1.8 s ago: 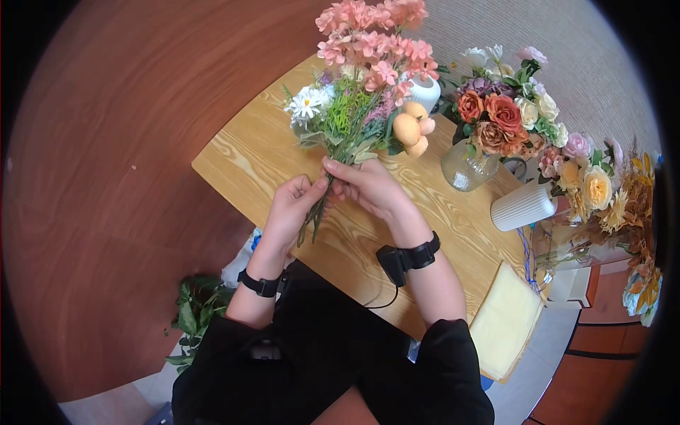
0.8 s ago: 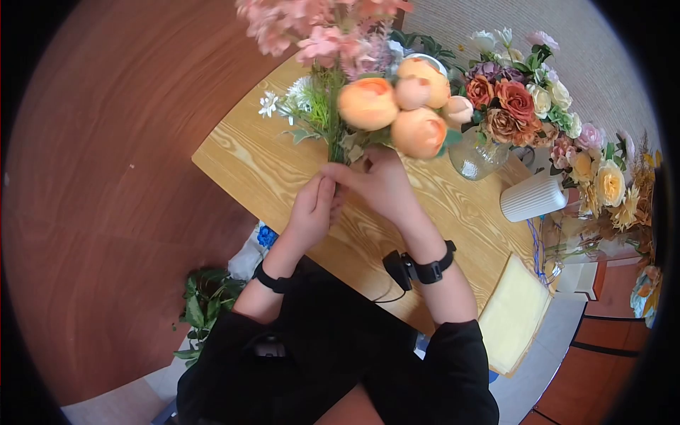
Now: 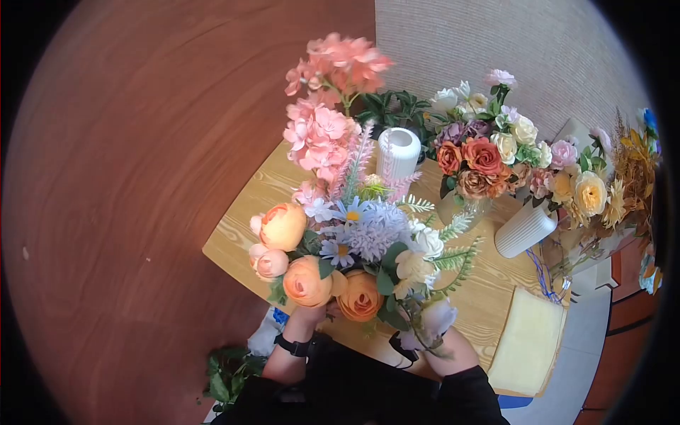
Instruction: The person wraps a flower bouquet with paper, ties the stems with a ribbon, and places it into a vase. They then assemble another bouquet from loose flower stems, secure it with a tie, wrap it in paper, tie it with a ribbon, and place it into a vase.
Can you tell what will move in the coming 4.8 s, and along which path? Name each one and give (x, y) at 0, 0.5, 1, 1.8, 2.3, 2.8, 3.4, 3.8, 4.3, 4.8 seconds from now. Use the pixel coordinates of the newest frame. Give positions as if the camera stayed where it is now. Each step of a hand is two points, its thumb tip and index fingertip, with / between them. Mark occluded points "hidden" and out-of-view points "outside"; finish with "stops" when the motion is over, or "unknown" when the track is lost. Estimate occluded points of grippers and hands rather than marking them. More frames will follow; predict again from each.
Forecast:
mixed artificial flower bouquet: (356, 223) (365, 223) (346, 237) (358, 222) (350, 246) (370, 273) (365, 269) (313, 251) (335, 238) (335, 240)
left hand: (331, 279)/(340, 283) (350, 302)/(354, 285) (355, 294)/(357, 276) (358, 303)/(366, 294) (356, 327)/(357, 333) (357, 339)/(360, 345) (356, 324)/(365, 325) (324, 305)/(330, 313) (335, 299)/(345, 302) (337, 297)/(341, 307)
right hand: (383, 321)/(368, 306) (392, 311)/(376, 300) (371, 297)/(356, 290) (371, 295)/(359, 277) (365, 311)/(353, 294) (373, 352)/(362, 334) (394, 354)/(390, 334) (479, 347)/(478, 337) (558, 282)/(557, 279) (567, 284)/(566, 281)

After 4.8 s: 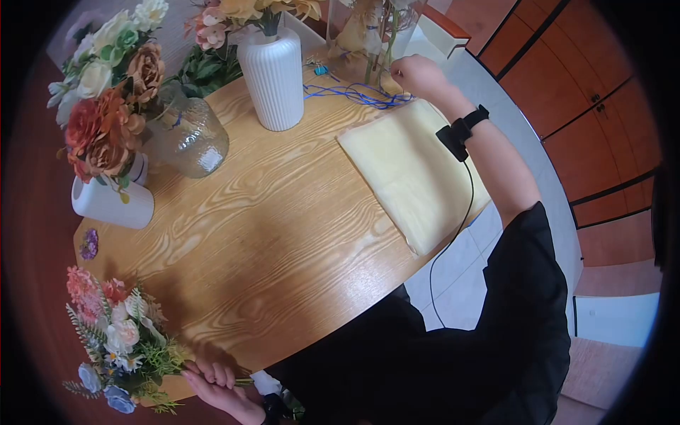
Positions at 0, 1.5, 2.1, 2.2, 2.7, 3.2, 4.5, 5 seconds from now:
mixed artificial flower bouquet: (122, 340) (136, 316) (163, 300) (170, 297) (178, 283) (174, 268) (216, 241) (197, 274)
blue twist tie: hidden (243, 294) (240, 337) (252, 348) (237, 326) (210, 319) (221, 341) (216, 328)
left hand: (182, 370)/(196, 371) (188, 359)/(203, 360) (204, 350)/(222, 330) (208, 349)/(227, 327) (214, 336)/(219, 328) (220, 327)/(225, 318) (255, 319)/(253, 304) (233, 328)/(242, 324)
right hand: (400, 75)/(395, 75) (249, 299)/(252, 301) (223, 332)/(233, 339) (224, 335)/(235, 344) (238, 320)/(255, 333) (221, 306)/(232, 315) (223, 366)/(218, 366) (252, 381)/(243, 368)

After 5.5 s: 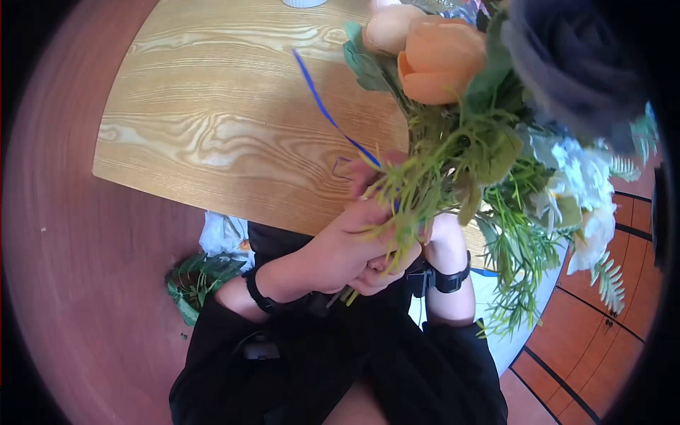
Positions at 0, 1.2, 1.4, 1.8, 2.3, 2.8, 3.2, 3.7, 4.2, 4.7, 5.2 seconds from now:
mixed artificial flower bouquet: (489, 133) (376, 97) (372, 97) (361, 108) (376, 104) (373, 92) (377, 92) (399, 101) (462, 149) (373, 117) (374, 93)
blue twist tie: (374, 161) (339, 162) (352, 158) (319, 146) (358, 154) (355, 155) (347, 153) (335, 161) (369, 183) (360, 161) (349, 142)
left hand: (405, 210)/(427, 238) (353, 167)/(363, 177) (347, 164)/(364, 163) (332, 169)/(357, 168) (346, 160)/(354, 177) (358, 162)/(357, 158) (348, 179)/(351, 143) (357, 162)/(384, 168) (384, 202)/(404, 245) (322, 166)/(352, 201) (335, 131)/(345, 173)
right hand: (408, 198)/(404, 188) (389, 170)/(389, 159) (391, 166)/(390, 158) (396, 161)/(395, 158) (407, 163)/(405, 152) (372, 184)/(364, 179) (319, 205)/(316, 180) (393, 175)/(380, 172) (419, 174)/(403, 163) (402, 172)/(395, 170) (408, 157)/(400, 156)

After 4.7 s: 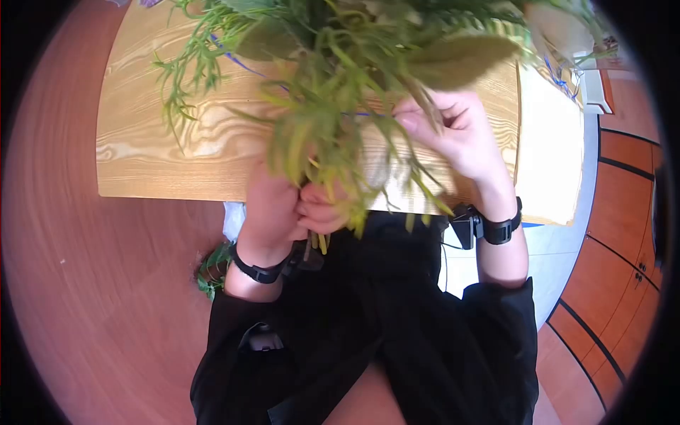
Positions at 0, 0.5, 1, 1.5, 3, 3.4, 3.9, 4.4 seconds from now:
mixed artificial flower bouquet: (345, 58) (344, 34) (340, 29) (344, 27) (399, 28) (381, 26) (382, 29) (349, 32)
blue twist tie: (348, 114) (330, 94) (331, 85) (327, 92) (352, 109) (337, 108) (341, 101) (321, 99)
left hand: (299, 126)/(342, 159) (309, 85)/(331, 130) (329, 82)/(341, 102) (343, 94)/(343, 83) (337, 115)/(379, 162) (342, 109)/(364, 115) (357, 109)/(356, 106) (332, 107)/(345, 92)
right hand: (399, 117)/(391, 116) (403, 98)/(393, 99) (394, 97)/(382, 98) (343, 135)/(332, 115) (403, 132)/(397, 121) (395, 113)/(391, 101) (371, 109)/(368, 102) (316, 170)/(309, 153)

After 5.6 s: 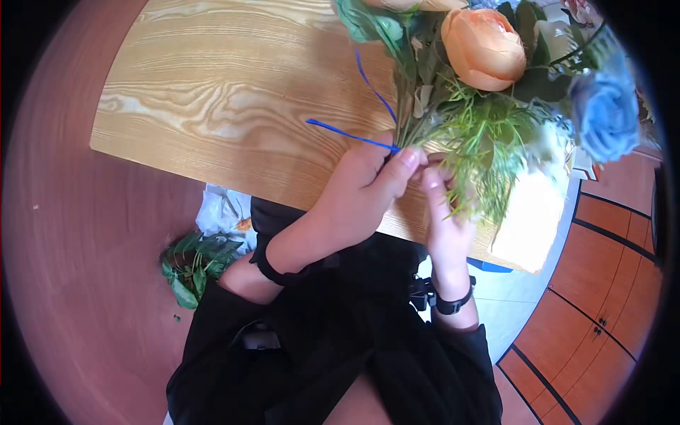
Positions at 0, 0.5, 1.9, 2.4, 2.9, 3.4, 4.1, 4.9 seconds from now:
mixed artificial flower bouquet: (473, 85) (470, 58) (419, 60) (413, 67) (417, 72) (442, 62) (469, 74) (508, 80)
blue twist tie: (394, 149) (353, 78) (383, 128) (378, 133) (362, 134) (381, 130) (391, 140) hidden
left hand: (418, 157)/(406, 178) (412, 160)/(397, 132) (377, 118)/(406, 123) (367, 118)/(407, 142) (383, 131)/(405, 152) (396, 130)/(379, 126) (402, 151)/(385, 134) (396, 157)/(386, 157)
right hand: (426, 179)/(420, 171) (380, 106)/(376, 62) (457, 156)/(430, 184) (428, 155)/(408, 161) (392, 145)/(385, 131) (390, 165)/(408, 155) (393, 173)/(401, 153) (382, 118)/(391, 121)

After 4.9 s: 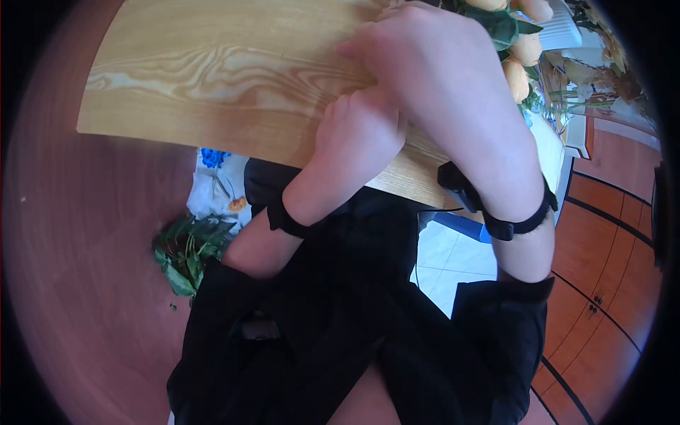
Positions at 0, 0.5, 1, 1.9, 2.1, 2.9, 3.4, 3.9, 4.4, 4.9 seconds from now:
mixed artificial flower bouquet: (508, 37) (511, 44) (478, 28) (413, 6) (401, 1) (414, 2) (409, 7) (401, 10) (397, 12) (430, 21)
blue twist tie: hidden hidden hidden (351, 55) (359, 53) (382, 62) (385, 70) (386, 75) (394, 83) (388, 89)
left hand: (400, 109)/(390, 109) (395, 101)/(399, 83) unknown
right hand: (392, 57)/(401, 62) (386, 17)/(395, 25) unknown

